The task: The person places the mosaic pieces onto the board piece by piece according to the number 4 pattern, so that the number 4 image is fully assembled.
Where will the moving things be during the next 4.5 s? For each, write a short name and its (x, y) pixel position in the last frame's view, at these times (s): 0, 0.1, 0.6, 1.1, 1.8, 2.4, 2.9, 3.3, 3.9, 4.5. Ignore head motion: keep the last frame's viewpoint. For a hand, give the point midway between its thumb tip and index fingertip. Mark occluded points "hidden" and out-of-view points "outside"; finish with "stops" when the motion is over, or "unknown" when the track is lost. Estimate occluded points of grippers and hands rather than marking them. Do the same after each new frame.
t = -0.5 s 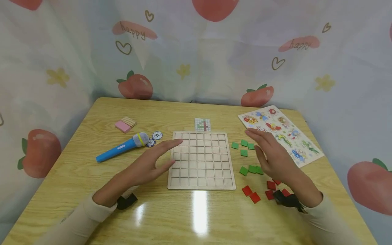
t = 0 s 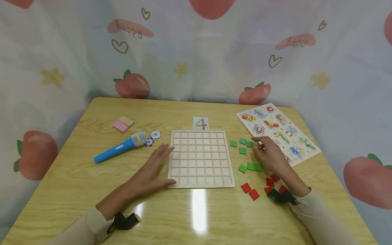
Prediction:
green square mosaic tile: (250, 144) (250, 144) (249, 144) (252, 141) (206, 135) stops
green square mosaic tile: (233, 144) (233, 144) (233, 144) (233, 144) (233, 144) (233, 144) (233, 144) (233, 144) (233, 145) (219, 143)
right hand: (255, 144) (254, 144) (251, 145) (250, 142) (206, 136) (215, 132) (237, 139) (236, 143) (235, 144) (220, 143)

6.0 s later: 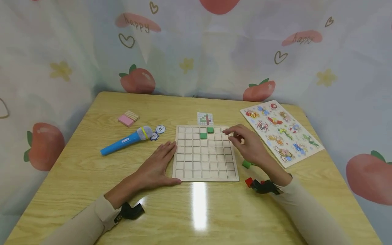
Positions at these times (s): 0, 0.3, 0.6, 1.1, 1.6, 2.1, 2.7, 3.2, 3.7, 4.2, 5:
light green square mosaic tile: (246, 164) (246, 164) (246, 164) (247, 163) (246, 162) (209, 145) (197, 142) stops
light green square mosaic tile: hidden hidden hidden hidden hidden hidden hidden hidden (262, 163) (262, 162) (248, 157)
right hand: (227, 137) (255, 155) (254, 161) (249, 165) (247, 164) (211, 149) (196, 144) (208, 145) (270, 153) (266, 162) (249, 160)

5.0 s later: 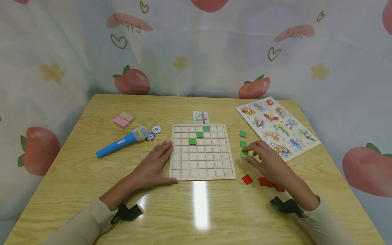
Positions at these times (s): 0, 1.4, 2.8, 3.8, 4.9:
light green square mosaic tile: (244, 154) (185, 148) stops
green square mosaic tile: (244, 144) (244, 144) (243, 145) (185, 157) (185, 156)
right hand: (245, 157) (201, 146) (245, 145) (185, 159) (258, 152)

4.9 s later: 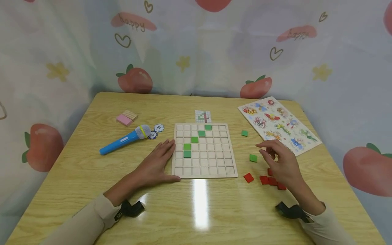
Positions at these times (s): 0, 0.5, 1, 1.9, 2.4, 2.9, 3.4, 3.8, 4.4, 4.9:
light green square mosaic tile: (253, 158) (253, 158) (253, 157) (209, 153) (196, 154) stops
green square mosaic tile: (245, 133) (245, 133) (245, 133) (245, 133) (245, 133) (245, 133) (245, 133) (245, 133) (215, 149) (204, 154)
right hand: (260, 150) (259, 154) (256, 158) (211, 156) (195, 158) (197, 155) (243, 124) (245, 134) (216, 151) (205, 158)

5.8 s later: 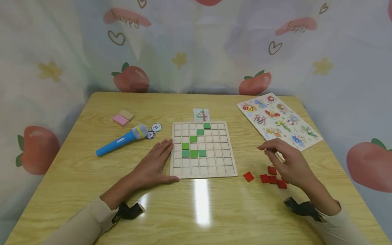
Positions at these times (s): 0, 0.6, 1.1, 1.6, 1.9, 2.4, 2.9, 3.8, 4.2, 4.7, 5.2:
red square mosaic tile: (278, 165) (278, 165) (277, 164) (271, 157) (239, 139) (210, 132) stops
red square mosaic tile: (249, 176) (249, 176) (249, 176) (249, 176) (249, 176) (249, 176) (249, 176) (249, 176) (249, 176) (249, 177) (237, 151)
right hand: (264, 152) (282, 165) (281, 167) (272, 159) (242, 141) (211, 132) (208, 133) (222, 133) (253, 165) (250, 179) (239, 155)

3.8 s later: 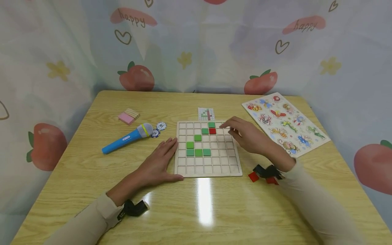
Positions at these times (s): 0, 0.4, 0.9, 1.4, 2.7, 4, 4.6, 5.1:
red square mosaic tile: (253, 177) (253, 177) (253, 177) (242, 151) (213, 138) stops
right hand: (227, 133) (258, 166) (255, 179) (244, 155) (215, 142) (220, 141) (273, 179) (270, 179)

